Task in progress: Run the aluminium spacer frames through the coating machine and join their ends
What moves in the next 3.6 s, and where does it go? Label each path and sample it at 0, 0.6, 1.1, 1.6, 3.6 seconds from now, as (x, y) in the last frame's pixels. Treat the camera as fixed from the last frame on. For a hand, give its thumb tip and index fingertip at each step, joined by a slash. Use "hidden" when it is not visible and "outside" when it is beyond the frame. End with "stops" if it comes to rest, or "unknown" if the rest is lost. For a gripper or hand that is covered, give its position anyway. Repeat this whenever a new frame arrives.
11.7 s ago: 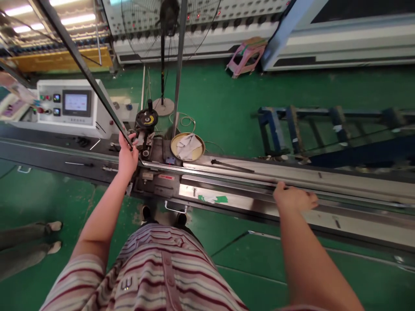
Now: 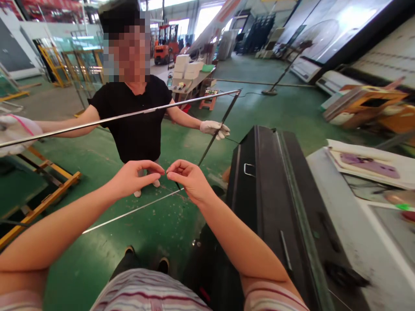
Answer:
aluminium spacer frame: (152, 110) (152, 110) (152, 110) (152, 110) (148, 119)
small black sealing strip: (174, 180) (128, 164) (143, 148) (154, 139) (147, 114)
left hand: (161, 175)/(164, 173) (127, 159)/(128, 162) (144, 147)/(144, 150) (153, 137)/(153, 141) (140, 126)/(139, 130)
right hand: (165, 175)/(170, 173) (121, 161)/(131, 160) (140, 148)/(146, 147) (154, 139)/(156, 140) (155, 112)/(154, 114)

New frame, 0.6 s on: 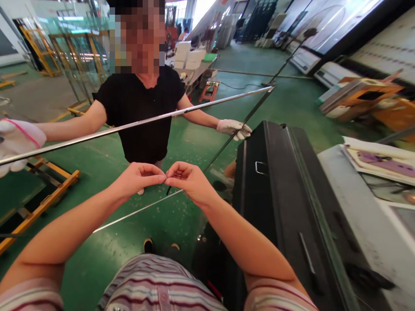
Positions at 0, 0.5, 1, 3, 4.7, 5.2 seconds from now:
aluminium spacer frame: (162, 117) (162, 117) (162, 117) (170, 119) (238, 87) (238, 87)
small black sealing strip: (168, 185) (183, 162) (196, 149) (181, 115) hidden hidden
left hand: (167, 179)/(164, 180) (187, 162)/(181, 162) (196, 147)/(192, 151) (173, 130)/(169, 134) unknown
right hand: (163, 183)/(169, 178) (185, 164)/(186, 160) (202, 151)/(197, 150) (195, 113)/(190, 115) (313, 188)/(304, 186) outside

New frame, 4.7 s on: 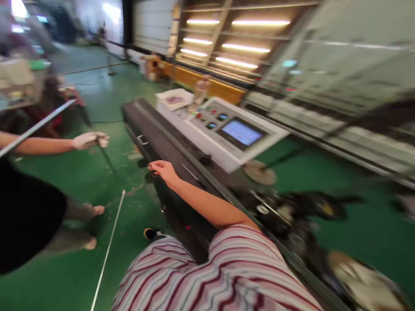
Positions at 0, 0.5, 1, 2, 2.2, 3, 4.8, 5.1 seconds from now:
aluminium spacer frame: (19, 140) (19, 140) (19, 140) outside outside outside outside outside
right hand: (154, 166)/(152, 166) (221, 159)/(222, 152) (170, 151)/(167, 150) outside outside outside outside outside

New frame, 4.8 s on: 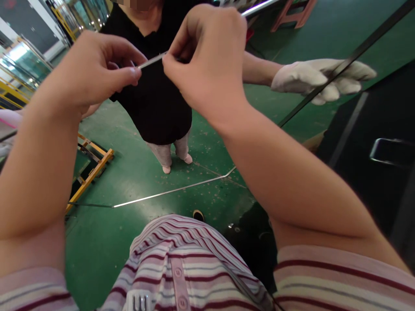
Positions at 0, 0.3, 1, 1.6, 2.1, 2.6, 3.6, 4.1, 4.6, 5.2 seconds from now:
aluminium spacer frame: (152, 61) (154, 63) (173, 52) (174, 49) (168, 47) (174, 49) (171, 48) (158, 58) (146, 68) (179, 47)
small black sealing strip: (156, 66) (156, 68) (169, 63) (172, 58) (166, 58) (235, 58) (218, 171) (216, 176) (215, 183) (218, 182)
left hand: (137, 77)/(145, 68) (139, 81)/(147, 71) (158, 71)/(172, 59) (172, 65)/(174, 57) (166, 64)/(168, 59) (163, 62)/(165, 58) (164, 21)/(160, 62) unknown
right hand: (173, 58)/(168, 58) (172, 63)/(169, 56) (176, 76)/(180, 66) (184, 64)/(184, 63) (171, 57)/(166, 75) (264, 30)/(244, 38) (218, 174)/(219, 173) (216, 178)/(219, 176) (213, 184)/(216, 183) (217, 184)/(219, 183)

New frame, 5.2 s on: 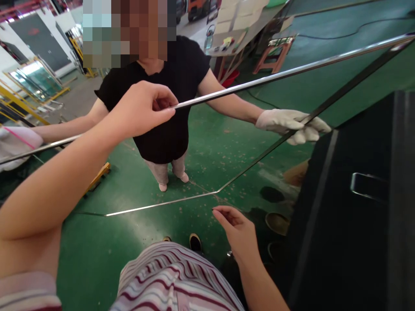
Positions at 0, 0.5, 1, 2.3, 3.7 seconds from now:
small black sealing strip: (213, 209) (215, 205) (166, 210) outside hidden
left hand: (174, 115)/(177, 111) (167, 97)/(172, 86) (161, 215)/(164, 209) outside/(235, 279) outside/(272, 307)
right hand: (213, 211)/(214, 210) (214, 208)/(217, 204) (169, 214)/(167, 214) outside unknown

